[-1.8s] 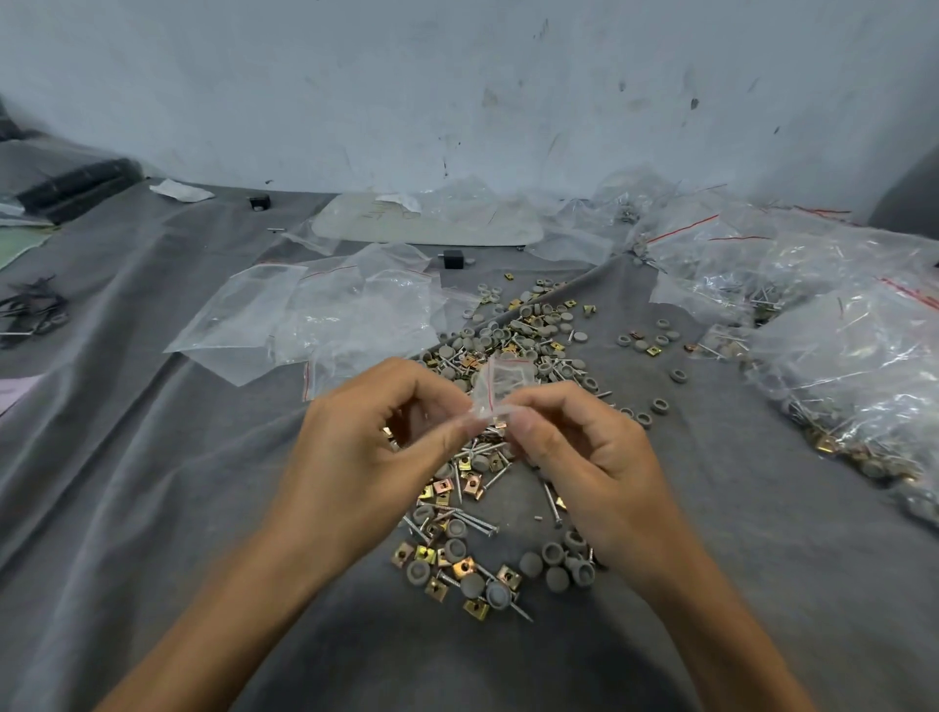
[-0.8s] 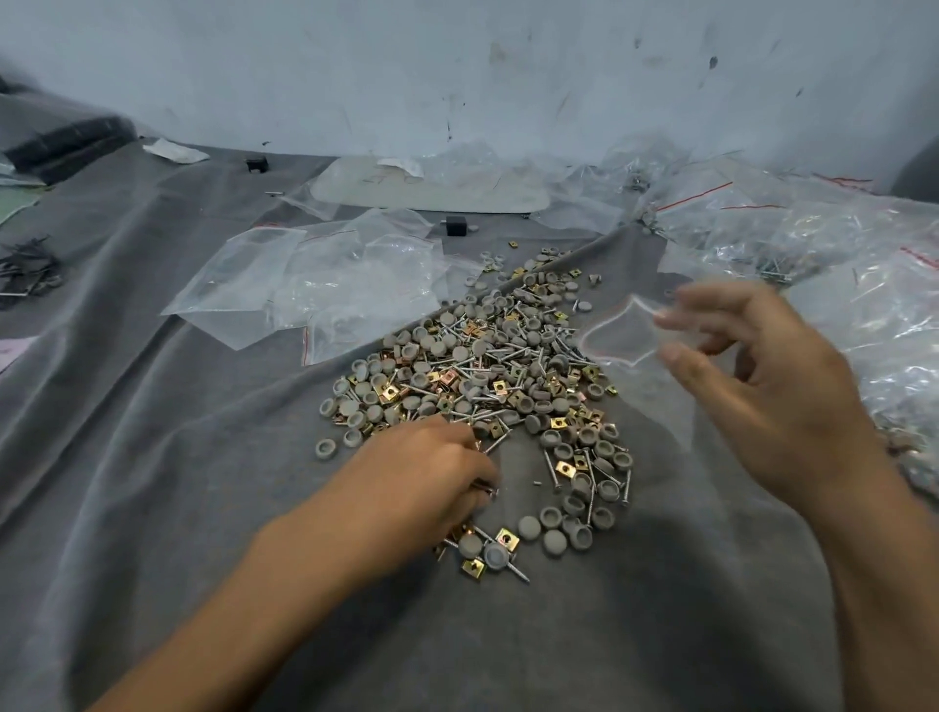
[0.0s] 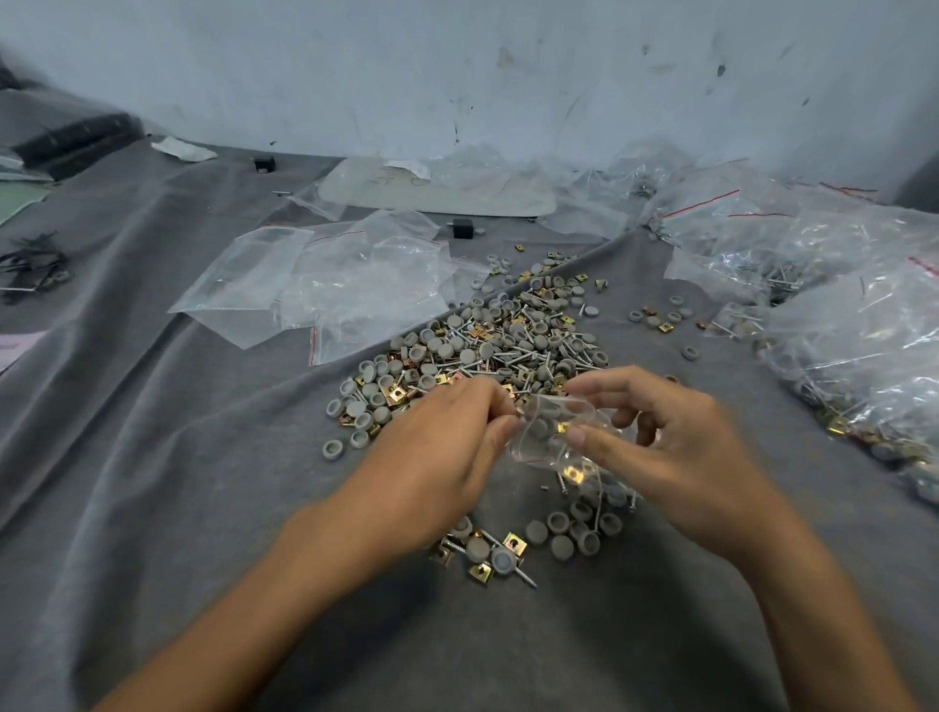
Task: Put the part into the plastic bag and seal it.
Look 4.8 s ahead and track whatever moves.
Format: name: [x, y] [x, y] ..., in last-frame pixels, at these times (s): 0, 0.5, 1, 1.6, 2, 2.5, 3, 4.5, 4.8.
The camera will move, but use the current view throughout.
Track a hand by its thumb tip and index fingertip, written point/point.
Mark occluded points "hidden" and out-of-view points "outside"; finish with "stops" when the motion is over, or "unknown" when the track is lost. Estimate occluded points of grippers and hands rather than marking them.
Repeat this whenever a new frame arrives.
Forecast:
small clear zip bag with red stripe: [572, 440] [578, 445] [587, 432] [590, 433] [592, 433] [583, 438] [567, 448] stops
left hand: [518, 418]/[508, 430] [553, 414]/[548, 408] [528, 594]/[523, 522] [533, 502]/[525, 487] [527, 518]/[515, 509] [508, 422]/[490, 439] [528, 424]/[513, 423] [507, 413]/[502, 411] [518, 398]/[528, 363]
right hand: [570, 441]/[569, 398] [562, 435]/[565, 388] [587, 412]/[591, 373] [589, 412]/[595, 374] [595, 415]/[599, 376] [590, 423]/[590, 386] [560, 438]/[560, 399] [567, 436]/[565, 400] [567, 432]/[569, 399]

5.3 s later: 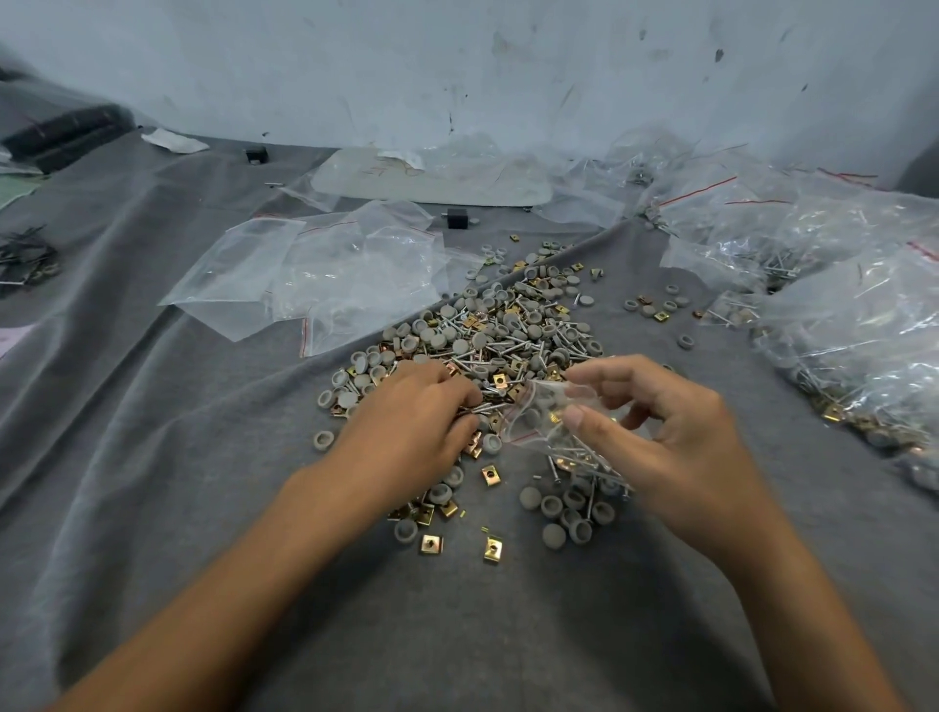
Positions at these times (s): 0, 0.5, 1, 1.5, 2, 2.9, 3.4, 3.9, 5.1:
small clear zip bag with red stripe: [562, 433] [565, 434] [559, 434] [561, 434] [563, 432] [562, 436] [559, 437] [559, 438] [631, 389]
silver screw: hidden [465, 376] [511, 384] [518, 362] hidden hidden hidden hidden hidden
left hand: [484, 410]/[482, 392] [457, 383]/[455, 389] [503, 397]/[504, 397] [494, 373]/[504, 373] [493, 444]/[473, 431] [464, 386]/[460, 403] [512, 399]/[525, 400] [508, 380]/[521, 373] [502, 473]/[499, 462]
right hand: [568, 415]/[570, 381] [573, 417]/[571, 381] [568, 421]/[565, 386] [570, 417]/[569, 385] [572, 414]/[572, 381] [573, 419]/[569, 386] [563, 422]/[564, 391] [565, 423]/[562, 389] [678, 338]/[674, 319]

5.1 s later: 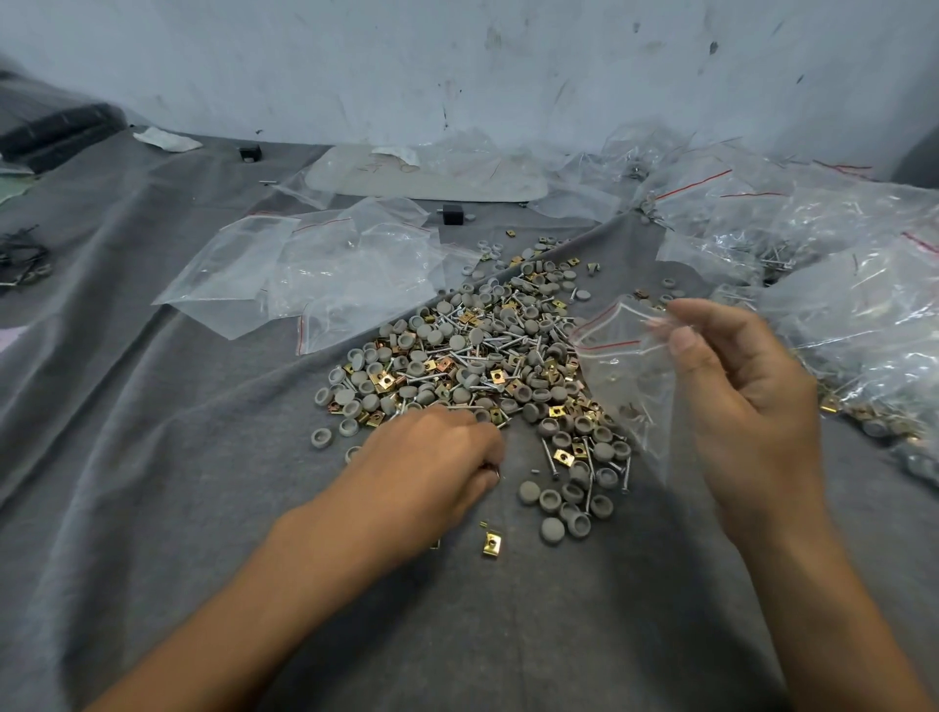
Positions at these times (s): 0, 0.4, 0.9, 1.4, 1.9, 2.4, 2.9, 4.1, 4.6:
small clear zip bag with red stripe: [628, 382] [584, 406] [561, 431] [566, 417] [575, 407] [572, 408] [573, 408] [572, 418] [570, 410]
left hand: [500, 468]/[497, 457] [498, 469]/[487, 464] [519, 419]/[507, 414] [519, 408]/[524, 390] [455, 519]/[457, 502] [477, 537]/[471, 517] [502, 542]/[503, 524] [537, 413]/[531, 395] [497, 373]/[512, 364]
right hand: [674, 330]/[670, 311] [606, 365]/[598, 348] [560, 409]/[544, 384] [582, 390]/[568, 370] [598, 376]/[589, 357] [595, 377]/[585, 360] [597, 377]/[588, 360] [581, 391]/[570, 372] [595, 378]/[582, 362]

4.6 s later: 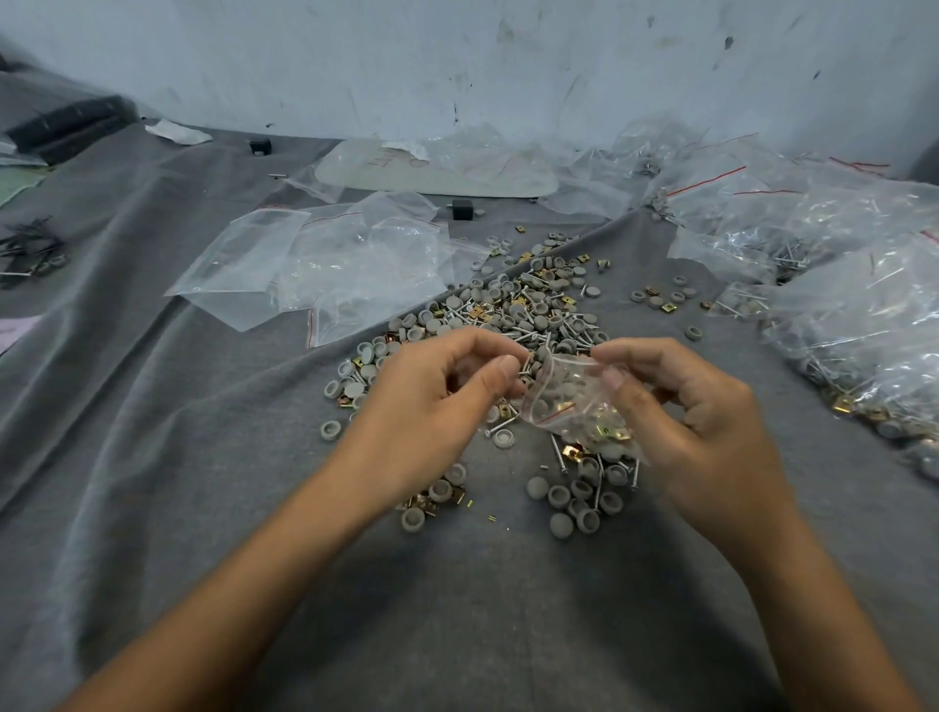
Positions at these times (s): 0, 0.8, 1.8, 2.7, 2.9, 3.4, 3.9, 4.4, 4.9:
small clear zip bag with red stripe: [581, 405] [670, 380] [601, 421] [569, 435] [571, 436] [572, 437] [594, 411] [603, 403] [601, 403]
round grey plastic cap: [560, 526] [560, 526] [522, 485] hidden hidden hidden hidden hidden hidden
left hand: [508, 367]/[524, 358] [579, 494]/[574, 463] [528, 498]/[543, 472] [522, 429]/[538, 388] [543, 442]/[554, 391] [529, 441]/[546, 393] [562, 461]/[541, 448] [607, 508]/[590, 452] [522, 473]/[533, 466]
right hand: [607, 373]/[594, 357] [732, 316]/[735, 296] [625, 376]/[604, 360] [579, 399]/[564, 386] [579, 401]/[563, 386] [575, 401]/[559, 387] [616, 368]/[605, 354] [636, 358]/[624, 342] [631, 361]/[618, 347]

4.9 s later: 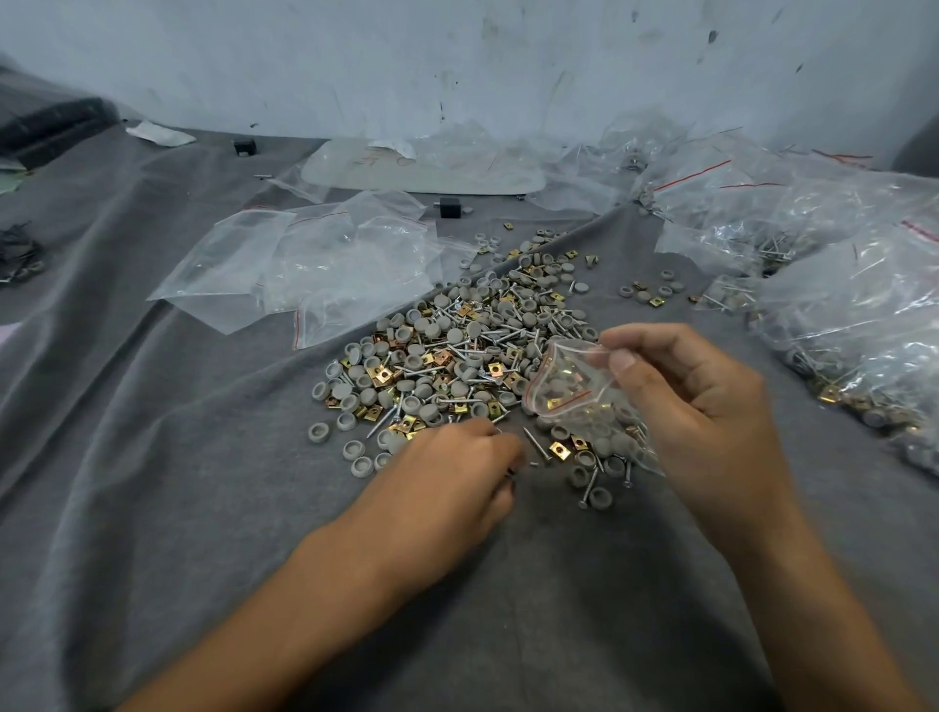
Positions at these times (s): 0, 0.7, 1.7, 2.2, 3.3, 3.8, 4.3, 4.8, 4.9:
small clear zip bag with red stripe: [588, 399] [556, 425] [559, 428] [635, 381] [539, 420] [533, 426] [539, 405] [505, 392] [507, 393]
left hand: [511, 471]/[522, 463] [484, 414]/[496, 396] [541, 426]/[553, 378] [485, 359]/[496, 330] [498, 351]/[499, 355] [509, 357]/[512, 359] [487, 335]/[492, 342] [458, 313]/[462, 331] [456, 316]/[463, 328]
right hand: [617, 356]/[603, 343] [571, 387]/[556, 377] [561, 394]/[544, 381] [684, 327]/[669, 310] [512, 375]/[512, 338] [541, 362]/[551, 371] [618, 345]/[619, 351] [647, 351]/[640, 335] [602, 385]/[584, 328]

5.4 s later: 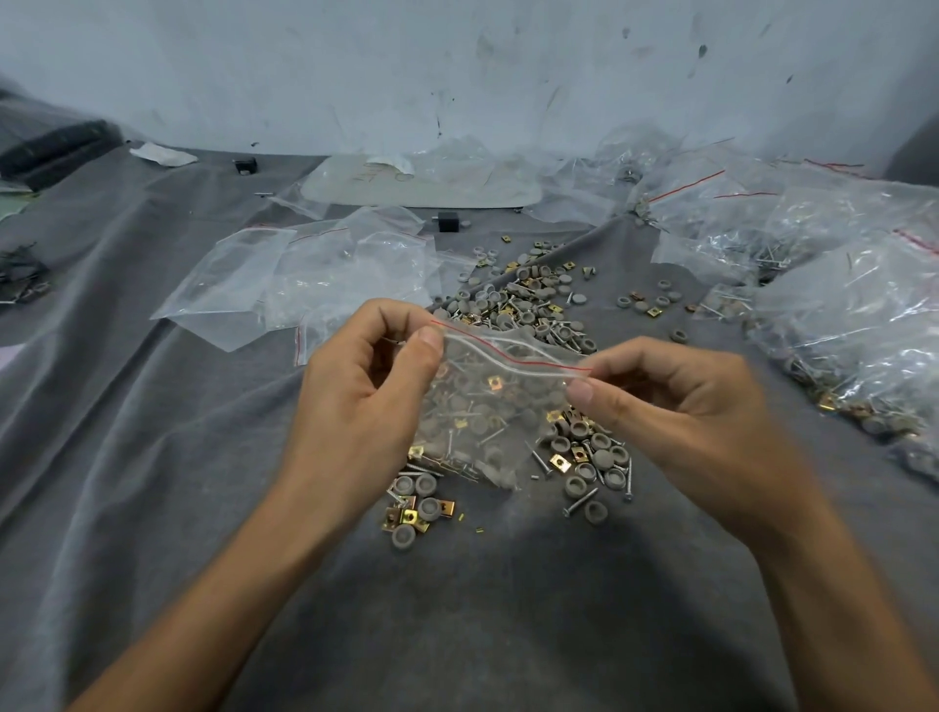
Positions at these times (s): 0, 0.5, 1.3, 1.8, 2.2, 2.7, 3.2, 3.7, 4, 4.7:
small clear zip bag with red stripe: [496, 407] [492, 419] [489, 435] [492, 435] [492, 438] [493, 439] [492, 436] [494, 437] [498, 438] [515, 424]
left hand: [437, 331]/[448, 342] [489, 369]/[480, 326] [505, 393]/[513, 380] [503, 404]/[510, 384] [512, 405]/[520, 384] [512, 410]/[512, 387] [508, 403]/[516, 388] [511, 406]/[512, 392] [517, 397]/[517, 395] [472, 366]/[461, 365]
right hand: [572, 395]/[567, 382] [562, 391]/[565, 386] [537, 405]/[531, 388] [533, 405]/[524, 384] [527, 398]/[522, 380] [527, 397]/[523, 383] [536, 401]/[528, 380] [537, 400]/[530, 392] [527, 398]/[519, 382] [581, 375]/[582, 373]

